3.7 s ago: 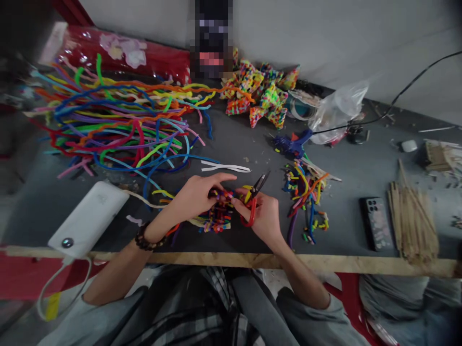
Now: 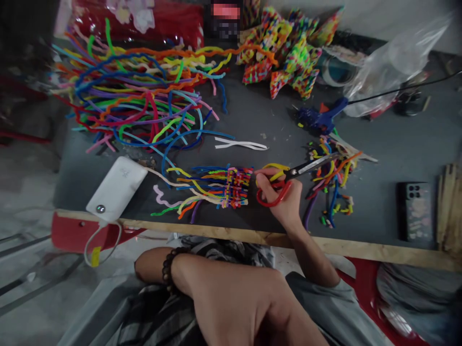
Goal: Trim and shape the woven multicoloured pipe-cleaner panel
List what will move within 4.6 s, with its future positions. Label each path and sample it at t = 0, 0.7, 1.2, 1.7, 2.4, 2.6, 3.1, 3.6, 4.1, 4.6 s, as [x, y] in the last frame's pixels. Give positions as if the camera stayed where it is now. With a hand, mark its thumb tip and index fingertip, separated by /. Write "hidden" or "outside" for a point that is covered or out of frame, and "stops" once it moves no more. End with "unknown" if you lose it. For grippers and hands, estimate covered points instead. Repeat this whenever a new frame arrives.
scissors with red and yellow handles: [285, 177] [289, 178] [278, 174] [286, 176] [265, 193] [270, 192] [273, 182] [292, 170] [275, 176] [275, 180]
right hand: [260, 174]/[256, 175] [262, 174]/[258, 174] [248, 178]/[254, 165] [260, 181]/[262, 184] [255, 201]/[257, 208] [259, 200]/[262, 205] [257, 186]/[268, 184] [260, 181]/[274, 181] [247, 187]/[263, 188] [249, 192]/[263, 188]

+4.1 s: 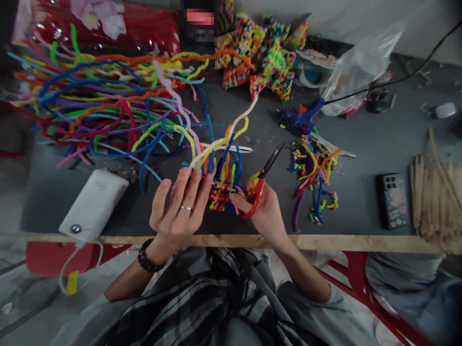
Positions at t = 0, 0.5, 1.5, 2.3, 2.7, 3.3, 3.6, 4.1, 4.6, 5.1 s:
woven multicoloured pipe-cleaner panel: [219, 192] [217, 198] [202, 187] [203, 192] [207, 196] [216, 199] [214, 196] [217, 197] [204, 189] [201, 183]
scissors with red and yellow handles: [260, 180] [260, 184] [275, 184] [272, 192] [264, 191] [252, 183] [267, 182] [247, 189] [259, 205] [236, 229]
left hand: [200, 196]/[217, 178] [201, 204]/[203, 180] [224, 191]/[218, 184] [229, 196]/[220, 185] unknown
right hand: [233, 194]/[250, 192] [234, 199]/[250, 193] [243, 207]/[257, 203] [242, 193]/[254, 195] [235, 198]/[255, 199] [248, 195]/[257, 194] [246, 191]/[258, 192] [244, 193]/[251, 194] [243, 218]/[247, 209] [223, 245]/[225, 235]

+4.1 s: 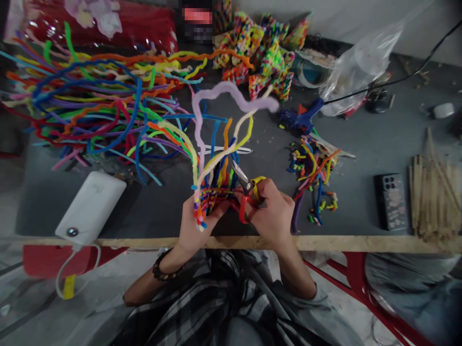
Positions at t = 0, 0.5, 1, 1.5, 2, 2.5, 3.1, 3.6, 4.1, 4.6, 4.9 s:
woven multicoloured pipe-cleaner panel: [215, 199] [203, 191] [199, 185] [206, 190] [207, 187] [211, 190] [215, 187] [220, 186] [214, 183] stops
scissors with red and yellow handles: [245, 190] [258, 207] [235, 232] [238, 229] [238, 222] [239, 221] [241, 217] [245, 213] [242, 214] stops
left hand: [231, 203]/[224, 195] [224, 191]/[221, 191] [222, 184]/[218, 194] [232, 193]/[227, 196] [231, 192]/[226, 198] [233, 193]/[230, 198] [238, 187]/[230, 195] [238, 186]/[231, 191] [232, 184]/[225, 180] [227, 193]/[223, 186] [223, 200]/[224, 187]
right hand: [243, 195]/[250, 196] [242, 221]/[245, 211] [222, 248]/[224, 237] [225, 243]/[228, 237] [227, 238]/[227, 233] [231, 234]/[229, 235] [230, 222]/[234, 238] [236, 217]/[237, 231] [234, 217]/[238, 234] [230, 219]/[234, 235] [226, 221]/[234, 234]

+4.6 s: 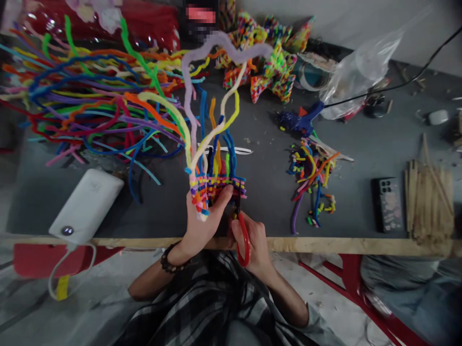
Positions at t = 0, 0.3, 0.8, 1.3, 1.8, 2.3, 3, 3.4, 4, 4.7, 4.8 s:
left hand: [226, 194]/[223, 186] [222, 201]/[224, 188] [222, 200]/[225, 187] [232, 197]/[230, 189] [230, 191]/[229, 182] [229, 182]/[231, 185] [224, 193]/[223, 183] [228, 189]/[226, 185] [229, 184]/[225, 185] [230, 188]/[227, 189] [231, 188]/[227, 189]
right hand: [229, 220]/[233, 236] [225, 222]/[233, 235] [226, 220]/[235, 234] [230, 216]/[236, 231] [228, 216]/[235, 231] [230, 220]/[229, 226] [229, 220]/[232, 233] [226, 220]/[232, 231] [227, 220]/[232, 227] stops

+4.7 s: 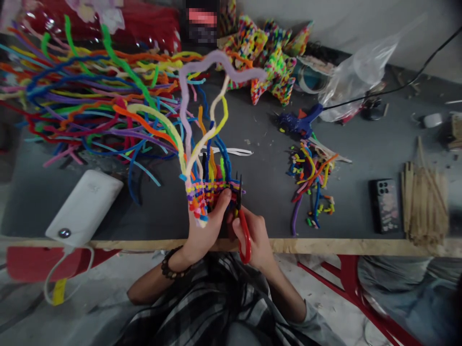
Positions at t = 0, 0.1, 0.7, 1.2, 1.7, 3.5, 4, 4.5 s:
woven multicoloured pipe-cleaner panel: [211, 194] [209, 193] [209, 197] [209, 193] [203, 190] [203, 195] [201, 193] [188, 194]
scissors with red and yellow handles: [240, 213] [240, 213] [239, 213] [240, 211] [236, 212] [234, 213] [236, 212] [231, 216]
left hand: [231, 189]/[228, 191] [232, 189]/[228, 190] [233, 200]/[225, 194] [227, 208]/[226, 192] [225, 181]/[221, 181] [225, 184]/[220, 191] [223, 183]/[219, 191] [214, 180]/[215, 191]
right hand: [229, 218]/[235, 228] [228, 218]/[235, 229] [226, 219]/[235, 229] [229, 215]/[234, 233] [222, 218]/[231, 229] [221, 218]/[231, 229] [220, 219]/[229, 228] [215, 226]/[230, 229]

